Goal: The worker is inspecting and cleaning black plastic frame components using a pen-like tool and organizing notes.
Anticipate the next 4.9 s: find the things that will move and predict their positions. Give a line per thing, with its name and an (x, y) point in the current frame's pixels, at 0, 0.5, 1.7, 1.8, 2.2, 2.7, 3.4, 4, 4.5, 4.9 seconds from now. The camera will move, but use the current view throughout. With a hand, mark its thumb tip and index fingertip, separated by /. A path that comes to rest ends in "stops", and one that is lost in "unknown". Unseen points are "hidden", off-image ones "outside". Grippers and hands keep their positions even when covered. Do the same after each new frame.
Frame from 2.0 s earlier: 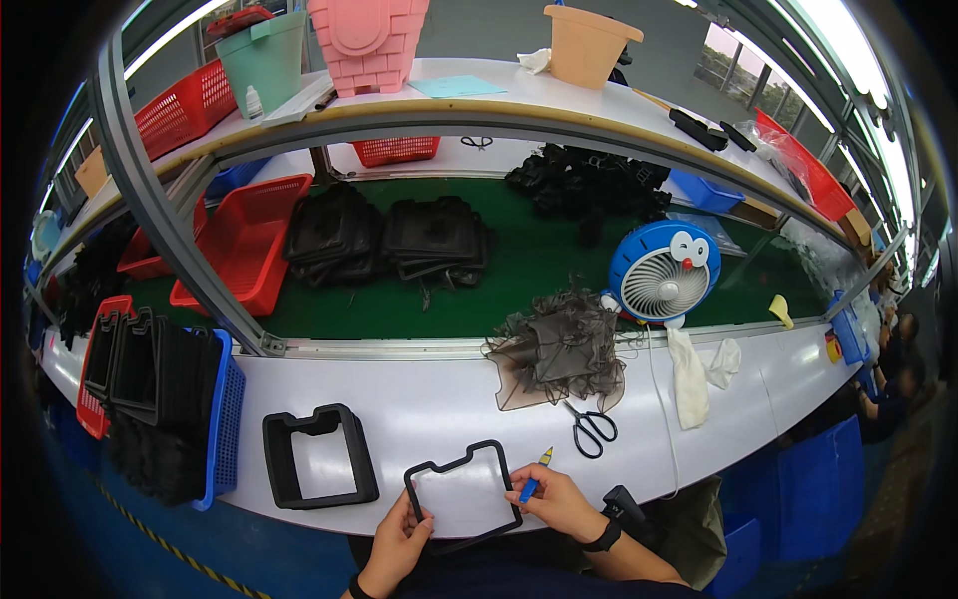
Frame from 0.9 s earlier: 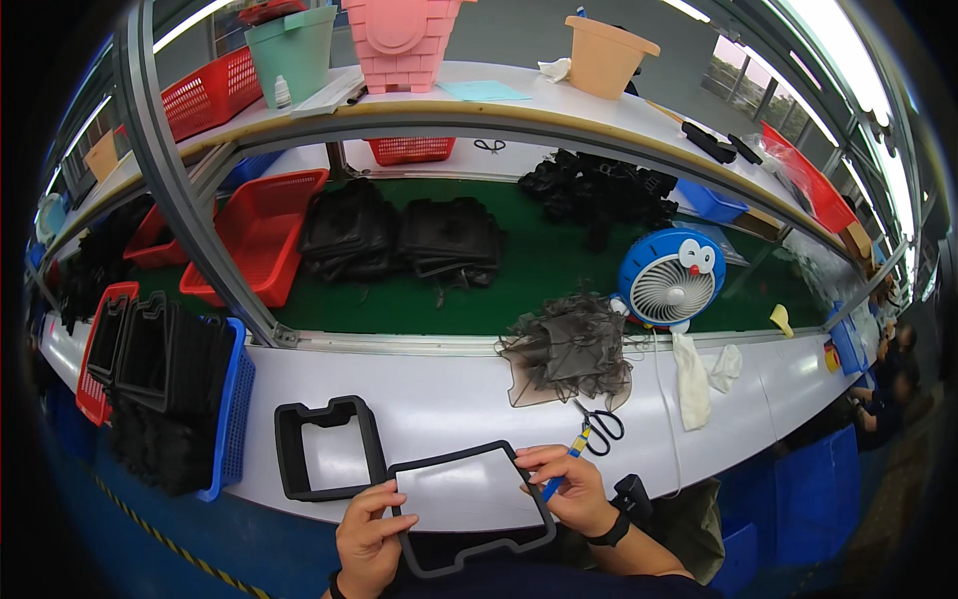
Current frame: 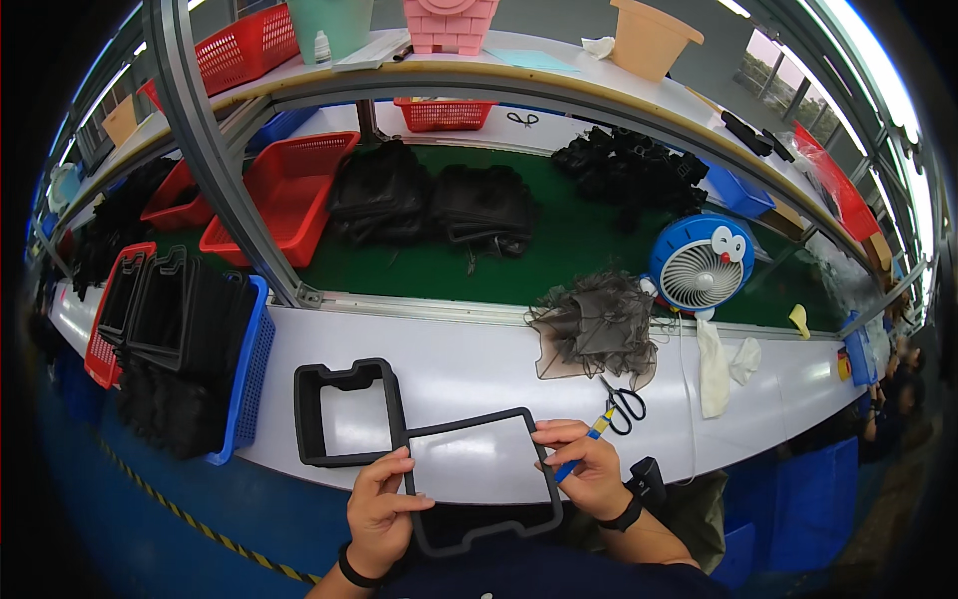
blue and yellow craft knife: (582, 446) (582, 447) (429, 393) (426, 402) (388, 332) (375, 341) (394, 325) (404, 371) (397, 363) (414, 341)
black notched plastic frame: (482, 479) (468, 478) (331, 409) (327, 414) (338, 433) (340, 434) (336, 437) (310, 439) (313, 432) (333, 409)
left hand: (412, 499)/(433, 502) (420, 492)/(430, 505) (291, 418)/(284, 393) (289, 430)/(281, 404) (313, 446)/(306, 430) (320, 446)/(307, 425) (316, 445)/(303, 426) (284, 434)/(289, 412) (277, 425)/(285, 402) (309, 411)/(294, 390)
right hand: (541, 465)/(549, 464) (537, 464)/(544, 464) (396, 416)/(400, 390) (396, 432)/(395, 412) (373, 352)/(375, 347) (387, 360)/(373, 360) (381, 342)/(383, 338) (375, 404)/(388, 383) (367, 394)/(382, 377) (390, 370)/(400, 351)

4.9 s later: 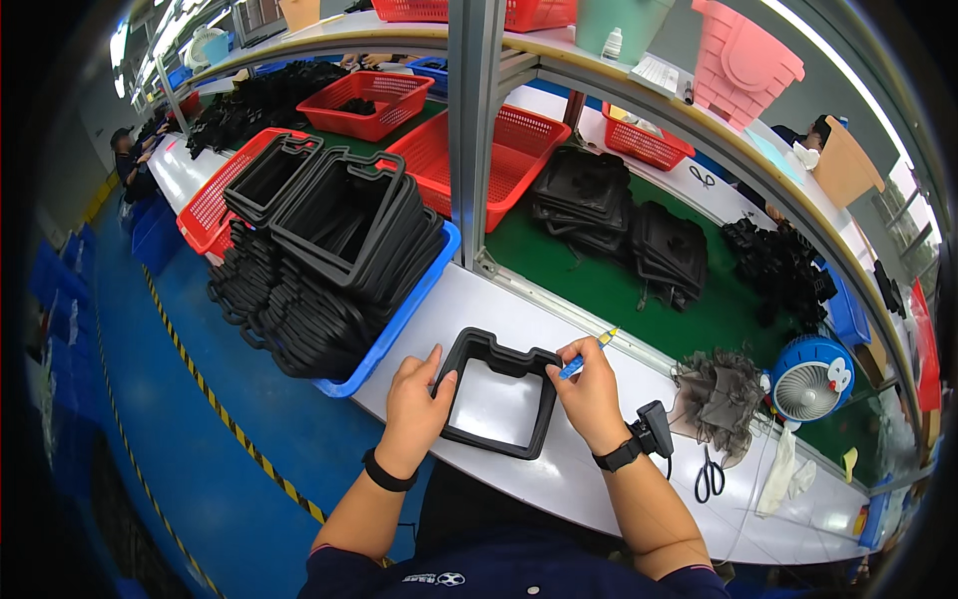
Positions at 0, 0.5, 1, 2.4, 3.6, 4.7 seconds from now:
blue and yellow craft knife: (587, 355) (495, 325) (495, 324) (678, 266) (700, 395) (651, 503)
black notched plastic frame: hidden hidden hidden hidden (665, 337) (636, 473)
left hand: (449, 376)/(439, 350) (455, 384)/(450, 358) (457, 385)/(459, 362) (493, 470)/(499, 459) (587, 497)/(592, 483) (620, 511)/(622, 496)
right hand: (551, 371)/(570, 359) (467, 358)/(485, 338) (471, 355)/(485, 338) (665, 270)/(667, 260) (695, 381)/(684, 374) (641, 497)/(639, 486)

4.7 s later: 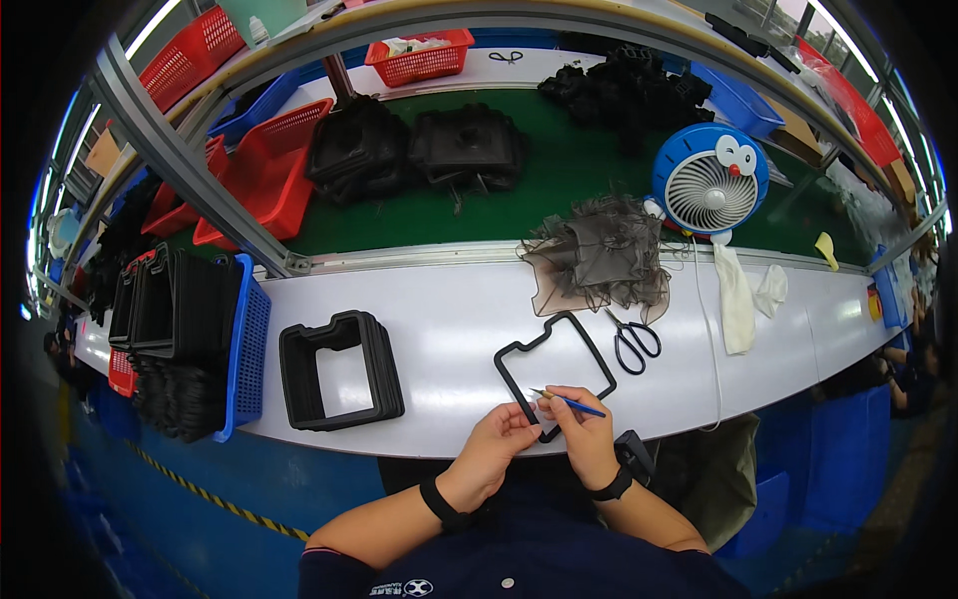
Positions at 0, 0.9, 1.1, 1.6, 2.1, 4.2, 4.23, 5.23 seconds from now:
blue and yellow craft knife: (570, 403) (583, 396) (614, 371) (641, 388) (559, 388) (532, 436) (522, 437) (489, 470)
black notched plastic frame: (554, 374) (504, 383) (486, 407) (482, 397) (488, 401) (332, 367) stops
left hand: (537, 427)/(538, 407) (483, 440)/(477, 388) (493, 461)/(500, 417) (424, 460)/(424, 447) (458, 448)/(439, 410) (455, 431)/(464, 413) (453, 431)/(463, 412) (458, 439)/(460, 412)
right hand: (552, 402)/(547, 391) (564, 388)/(555, 366) (595, 362)/(588, 338) (618, 381)/(620, 377) (532, 406)/(545, 384) (516, 434)/(506, 411) (505, 439)/(496, 419) (479, 452)/(469, 436)

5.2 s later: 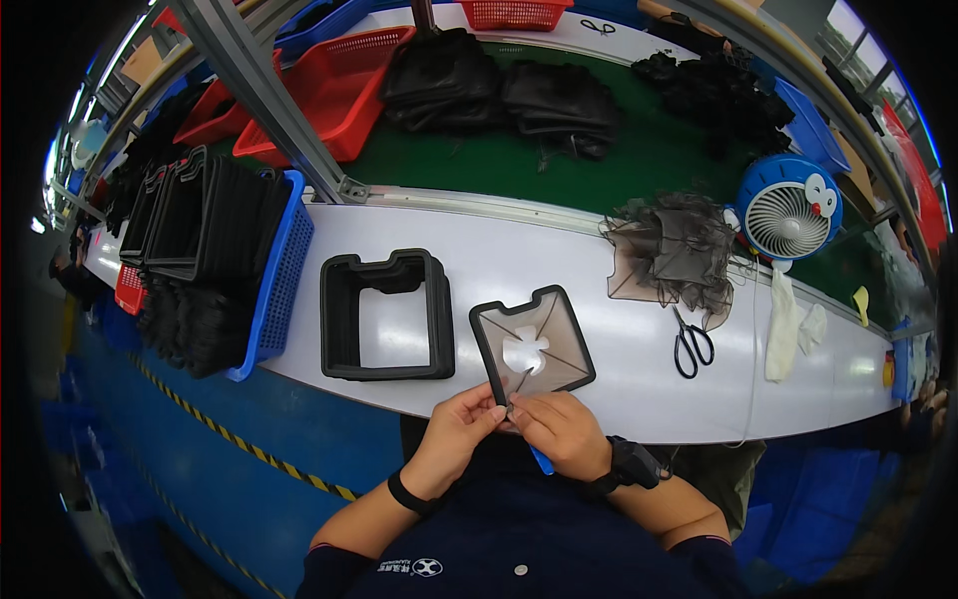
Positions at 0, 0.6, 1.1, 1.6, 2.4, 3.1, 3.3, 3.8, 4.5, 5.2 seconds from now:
blue and yellow craft knife: (536, 449) (713, 233) (699, 372) (644, 403) (530, 254) (635, 126) (632, 277) (579, 435) (552, 453) (733, 255)
black notched plastic frame: (531, 349) (522, 398) (582, 382) (577, 386) (381, 315) stops
black notched plastic frame: hidden hidden hidden hidden hidden (563, 102) (567, 212) (561, 361) (557, 357) (528, 375)
gray mesh sheet: (531, 349) (677, 245) hidden hidden hidden hidden hidden hidden hidden hidden
torn gray mesh piece: hidden hidden hidden hidden hidden hidden (567, 212) (543, 368) (543, 368) (507, 380)
left hand: (504, 410)/(510, 381) (470, 434)/(479, 414) (504, 398)/(513, 376) (538, 405)/(532, 367) (340, 330)/(324, 299) (504, 441)/(526, 418) (517, 415)/(537, 394) (518, 403)/(520, 381) (514, 404)/(517, 377) (465, 422)/(461, 384)
right hand: (527, 429)/(523, 412) (707, 224)/(714, 226) (687, 347)/(686, 344) (615, 405)/(634, 399) (492, 254)/(505, 245) (618, 121)/(614, 106) (626, 272)/(605, 257) (552, 430)/(553, 392) (532, 441)/(536, 429) (724, 249)/(729, 246)

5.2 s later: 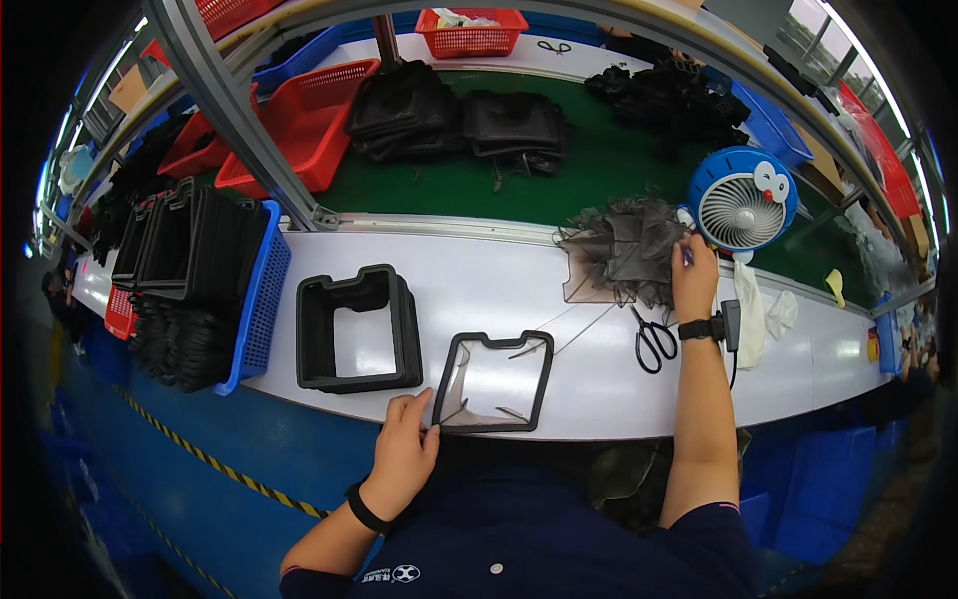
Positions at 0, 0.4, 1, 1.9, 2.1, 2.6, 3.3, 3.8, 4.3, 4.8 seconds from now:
blue and yellow craft knife: (687, 252) (576, 374) (664, 240) (530, 431) (518, 450) (675, 245) (618, 309) (599, 280) (626, 315) (590, 352)
black notched plastic frame: (493, 382) (497, 379) (517, 343) (520, 355) (518, 354) (507, 382) (483, 380) (495, 374) (488, 374) (512, 381)
torn gray mesh piece: (473, 388) (477, 384) (522, 347) (527, 355) (527, 354) (617, 284) (572, 296) (589, 277) hidden hidden
thin gray mesh strip: (600, 314) (572, 326) (595, 261) hidden hidden hidden hidden hidden hidden hidden
left hand: (436, 430)/(429, 394) (547, 432)/(528, 418) (503, 406)/(507, 399) (481, 412)/(490, 408) (482, 412)/(490, 409) (431, 430)/(439, 433) (423, 433)/(424, 426) (531, 467)/(541, 414) (453, 429)/(454, 421) (455, 431)/(464, 418)
right hand: (678, 247)/(683, 244) (566, 369)/(568, 364) (650, 233)/(657, 227) (507, 427)/(505, 413) (505, 432)/(499, 418) (669, 235)/(674, 237) (605, 294)/(607, 285) (584, 279)/(589, 275) (617, 300)/(616, 290) (556, 345)/(559, 336)

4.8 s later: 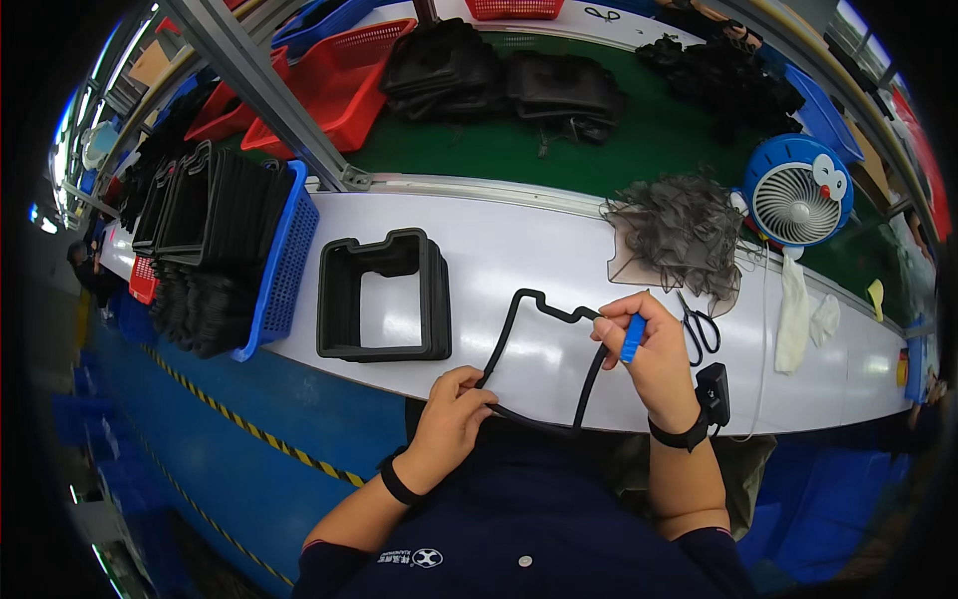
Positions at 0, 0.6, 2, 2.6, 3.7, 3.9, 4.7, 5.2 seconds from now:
blue and yellow craft knife: (633, 337) (555, 394) (583, 410) (581, 401) (606, 390) (639, 417) (566, 398) (565, 296)
black notched plastic frame: (546, 361) (522, 346) (553, 354) (563, 373) (521, 367) (556, 411) (527, 413) (551, 338)
left hand: (481, 408)/(492, 395) (508, 408)/(510, 396) (522, 416)/(525, 411) (524, 420)/(529, 413) (568, 398)/(582, 367) (565, 422)/(559, 406) (516, 440)/(512, 440) (494, 432)/(493, 435)
right hand: (598, 326)/(601, 317) (546, 401)/(531, 386) (552, 414)/(578, 404) (568, 401)/(575, 390) (578, 394)/(586, 381) (608, 425)/(615, 414) (536, 409)/(541, 377) (544, 306)/(544, 272)

